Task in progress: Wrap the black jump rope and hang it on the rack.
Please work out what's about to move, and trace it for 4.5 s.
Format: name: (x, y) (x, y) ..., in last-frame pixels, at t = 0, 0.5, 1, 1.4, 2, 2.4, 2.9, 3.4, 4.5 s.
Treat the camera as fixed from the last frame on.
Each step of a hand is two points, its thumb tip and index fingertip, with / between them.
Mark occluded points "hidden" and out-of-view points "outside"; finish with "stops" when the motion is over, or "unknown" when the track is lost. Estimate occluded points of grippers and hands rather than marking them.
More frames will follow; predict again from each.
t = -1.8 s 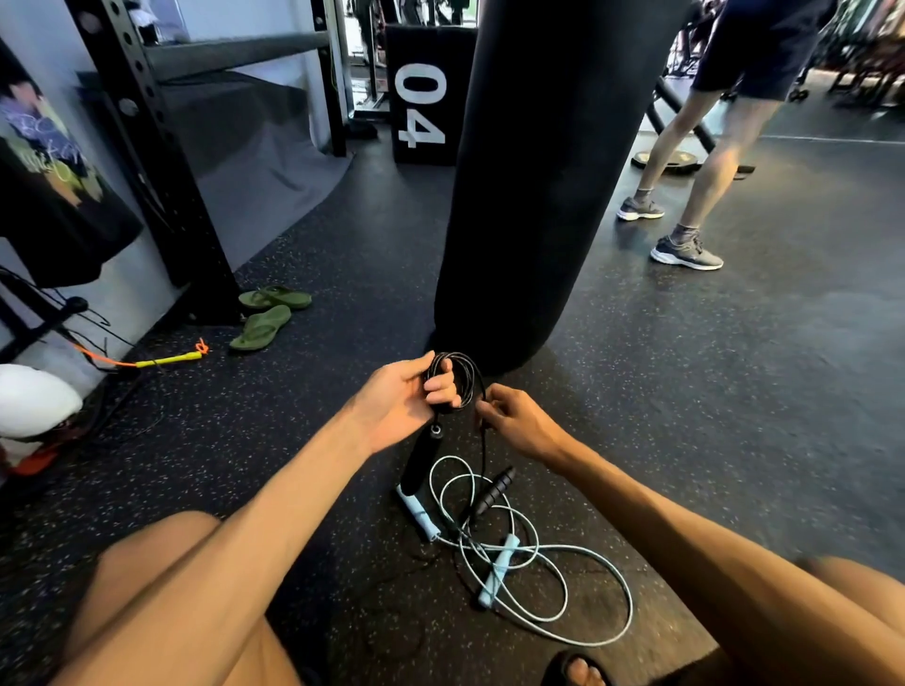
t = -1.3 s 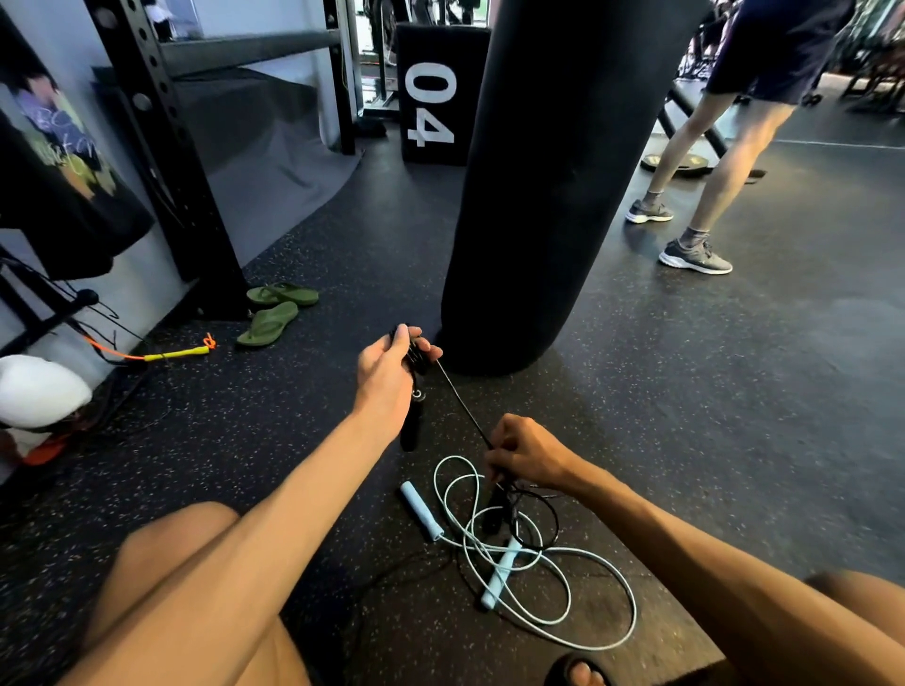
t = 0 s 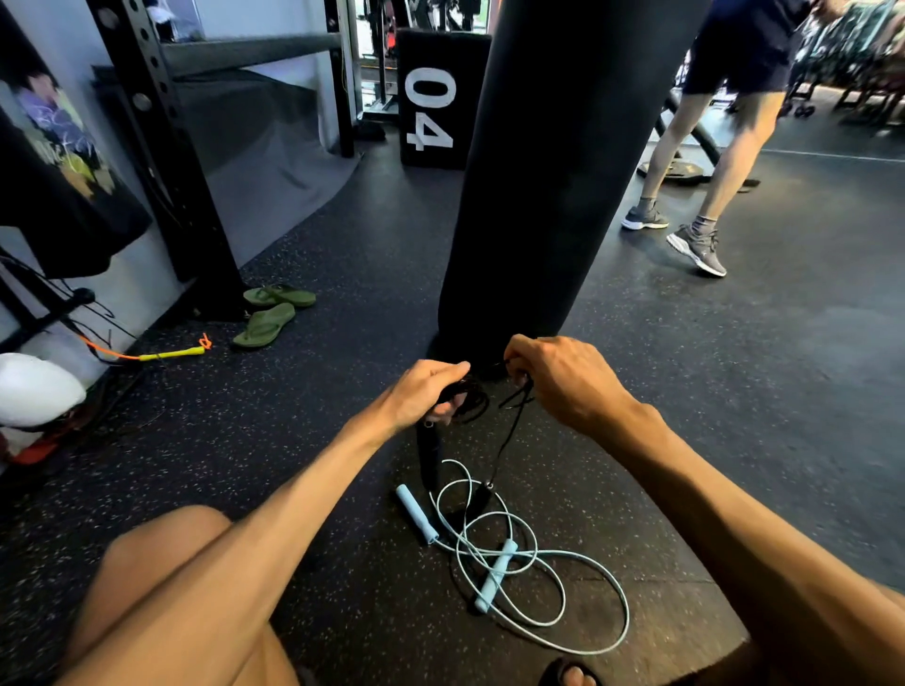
black jump rope: (461, 413) (456, 386) (399, 352) (336, 357) (382, 347) (447, 375) (406, 355) (431, 359) (360, 355)
left hand: (471, 366)/(459, 401) (445, 320)/(435, 354) (359, 300)/(367, 322) (289, 320)/(303, 333) (368, 296)/(363, 322) (432, 315)/(428, 343) (387, 310)/(403, 310) (429, 338)/(430, 351) (324, 319)/(332, 323)
right hand: (525, 360)/(512, 357) (494, 361)/(484, 384) (496, 393)/(494, 397) (567, 418)/(570, 423) (563, 439)/(565, 445) (492, 365)/(470, 403) (482, 445)/(494, 442) (475, 379)/(474, 393) (487, 402)/(492, 422)

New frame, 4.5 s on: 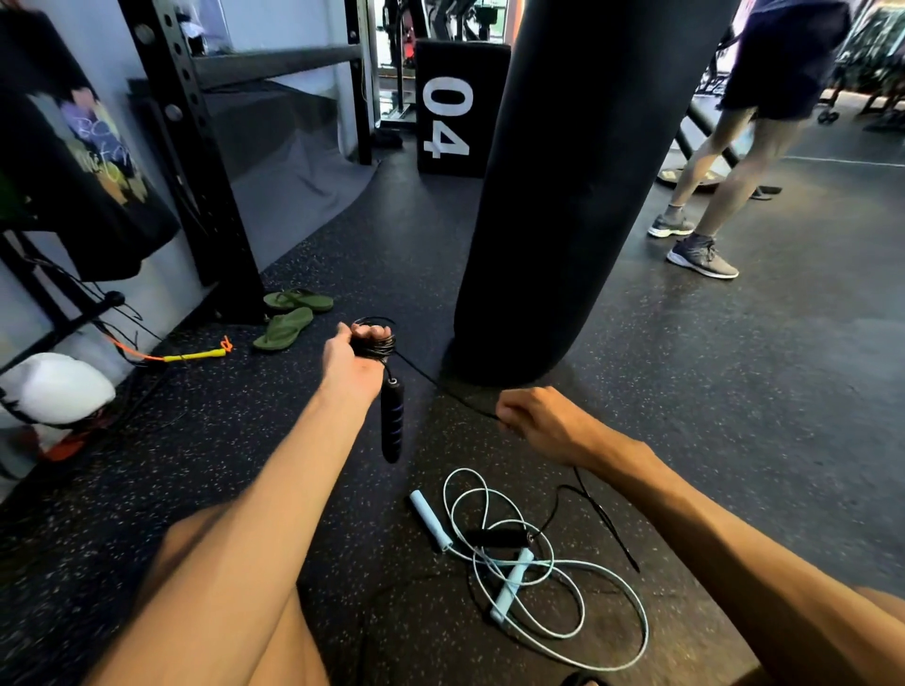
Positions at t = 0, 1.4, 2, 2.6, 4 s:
black jump rope: (382, 361) (429, 347) (468, 394) (446, 359) (485, 412)
left hand: (346, 324)/(355, 328) (406, 302)/(428, 306) (477, 356)/(474, 384) (427, 296)/(426, 331) (490, 349)/(472, 379)
right hand: (507, 410)/(513, 430) (504, 429)/(519, 420) (511, 369)/(509, 384) (510, 391)/(516, 395) (507, 357)/(518, 380)

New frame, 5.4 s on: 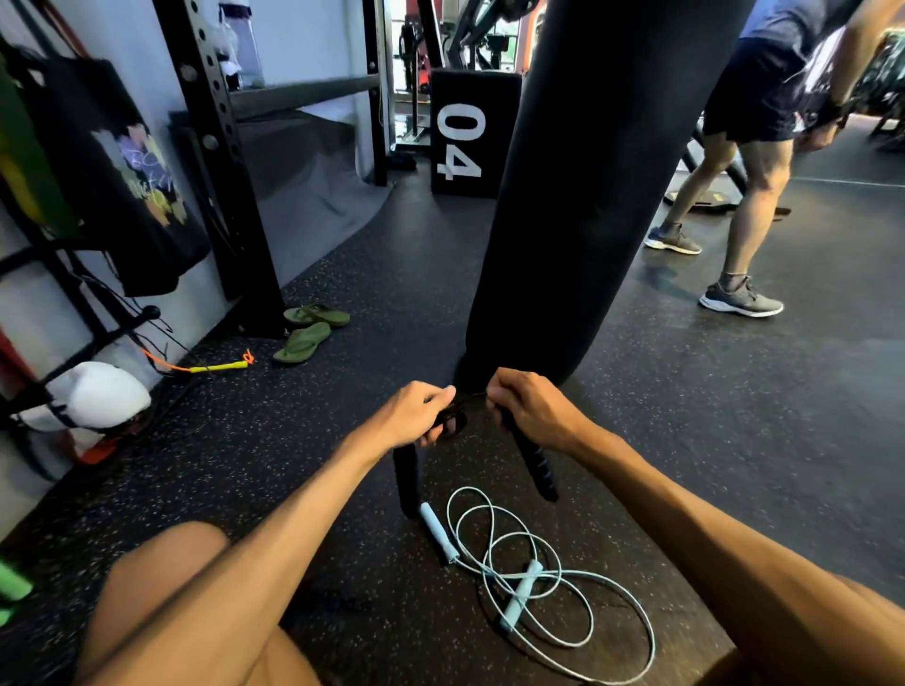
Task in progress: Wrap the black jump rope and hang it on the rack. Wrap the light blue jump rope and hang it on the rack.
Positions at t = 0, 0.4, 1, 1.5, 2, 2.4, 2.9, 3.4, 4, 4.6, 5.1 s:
black jump rope: (460, 427) (383, 400) (196, 414) (81, 459) outside outside outside outside hidden hidden hidden
light blue jump rope: (526, 580) (526, 580) (526, 580) (526, 580) (526, 580) (526, 580) (526, 580) (526, 580) (526, 580) (522, 580) (491, 528)
left hand: (453, 388)/(446, 426) (369, 338)/(368, 376) (160, 366)/(168, 385) (34, 429)/(51, 439) outside outside outside (175, 487)/(177, 493) (386, 502)/(385, 503) (429, 547)/(452, 532) (422, 486)/(435, 479)
right hand: (492, 383)/(494, 403) (399, 350)/(404, 364) (196, 377)/(203, 378) (75, 429)/(77, 435) outside outside outside (219, 477)/(220, 485) (415, 501)/(426, 512) (451, 555)/(462, 549) (466, 511)/(472, 516)

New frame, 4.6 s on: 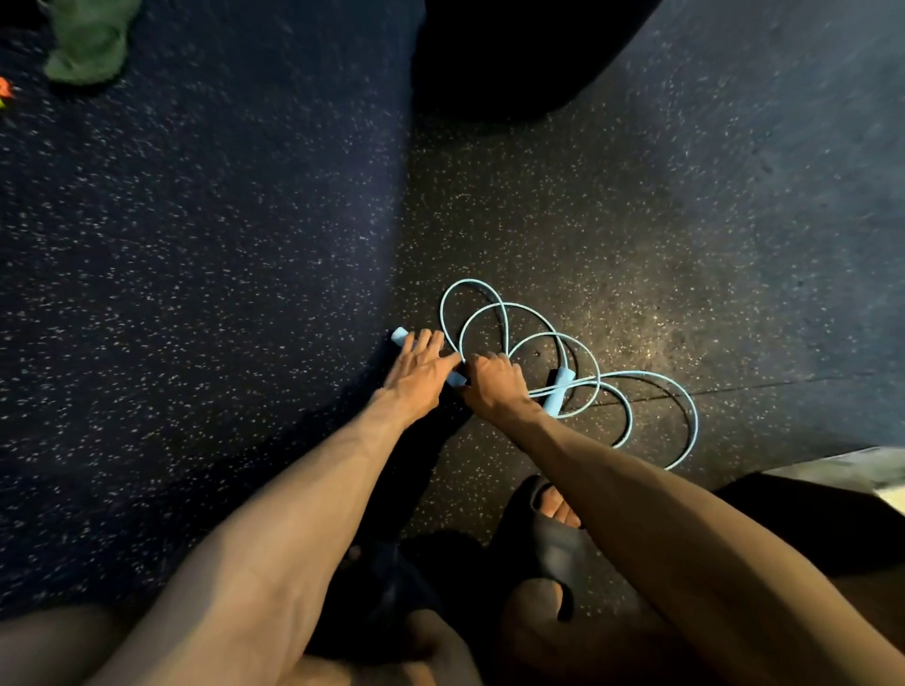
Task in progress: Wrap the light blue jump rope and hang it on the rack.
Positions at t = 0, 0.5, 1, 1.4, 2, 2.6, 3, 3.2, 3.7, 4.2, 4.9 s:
light blue jump rope: (537, 371) (514, 347) (582, 425) (624, 388) (609, 334) (595, 319) (593, 379) (608, 381) (490, 271) (573, 326) (552, 229)
left hand: (429, 380)/(456, 353) (410, 331)/(430, 318) (448, 193)/(457, 229) (428, 177)/(482, 201) outside outside/(360, 17) (491, 123)/(543, 182) (512, 118)/(567, 201) outside (398, 72)/(437, 143) outside
right hand: (460, 383)/(471, 369) (483, 350)/(491, 350) (490, 198)/(524, 221) (587, 161)/(603, 200) (536, 241)/(555, 257) (548, 187)/(539, 211) (649, 22)/(629, 80) (631, 29)/(666, 84) (501, 279)/(526, 270) (504, 204)/(505, 234) (572, 132)/(587, 139)

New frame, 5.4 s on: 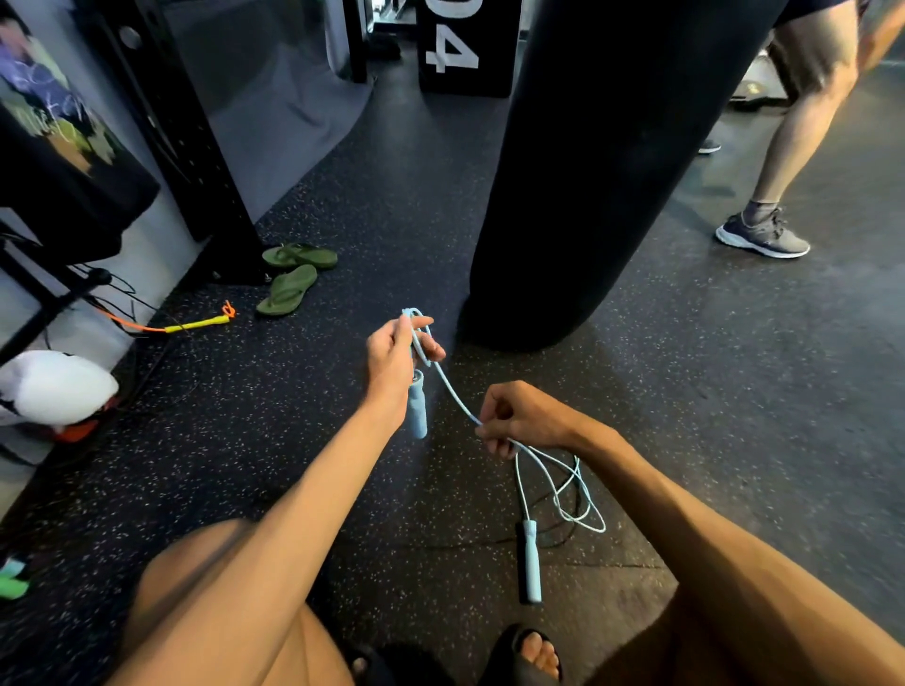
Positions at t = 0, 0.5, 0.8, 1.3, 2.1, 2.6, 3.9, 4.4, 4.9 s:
light blue jump rope: (445, 393) (470, 406) (483, 419) (458, 368) (464, 396) (474, 401) (470, 410) (456, 360) (420, 373)
left hand: (404, 318)/(431, 326) (471, 362)/(476, 390) (482, 364)/(487, 394) (417, 312)/(438, 322) (471, 357)/(465, 387) (469, 339)/(468, 371) (477, 365)/(479, 399) (424, 305)/(438, 322) (406, 316)/(420, 334)
right hand: (480, 428)/(485, 423) (484, 367)/(487, 378) (496, 351)/(514, 360) (487, 401)/(494, 401) (475, 382)/(480, 394) (505, 352)/(511, 359) (493, 360)/(501, 370) (502, 376)/(508, 381) (468, 436)/(471, 437)

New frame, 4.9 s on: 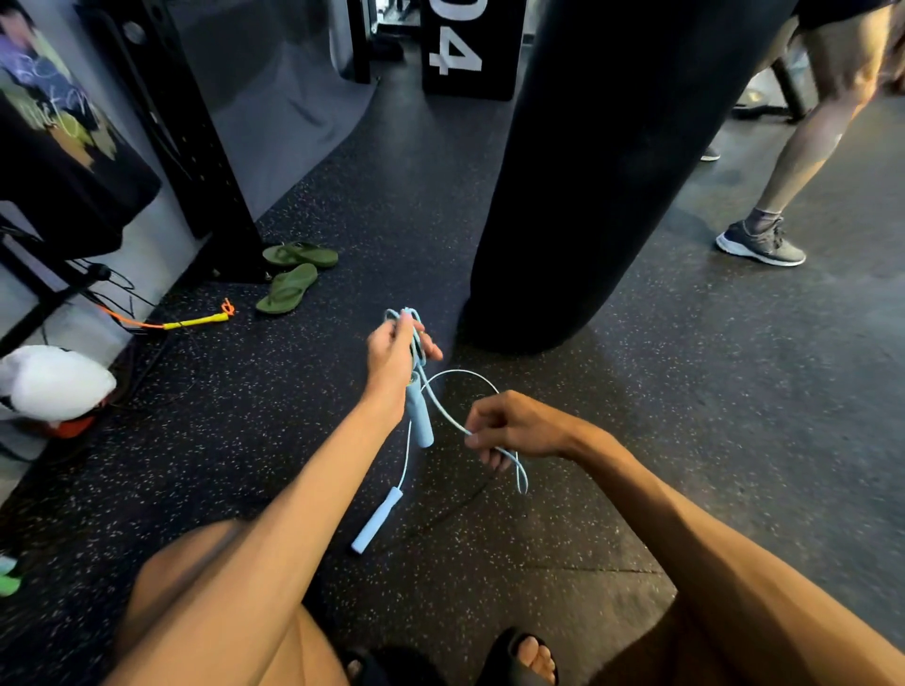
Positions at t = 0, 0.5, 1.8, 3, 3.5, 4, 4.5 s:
light blue jump rope: (421, 375) (462, 410) (453, 393) (419, 363) (460, 405) (465, 375) (420, 367)
left hand: (409, 317)/(423, 336) (479, 366)/(480, 399) (463, 358)/(460, 382) (419, 325)/(431, 341) (478, 365)/(480, 395) (438, 317)/(446, 342) (414, 324)/(426, 332)
right hand: (469, 438)/(473, 439) (493, 362)/(501, 370) (486, 372)/(482, 384) (471, 426)/(472, 426) (490, 362)/(500, 368) (502, 372)/(506, 378) (475, 430)/(477, 427)

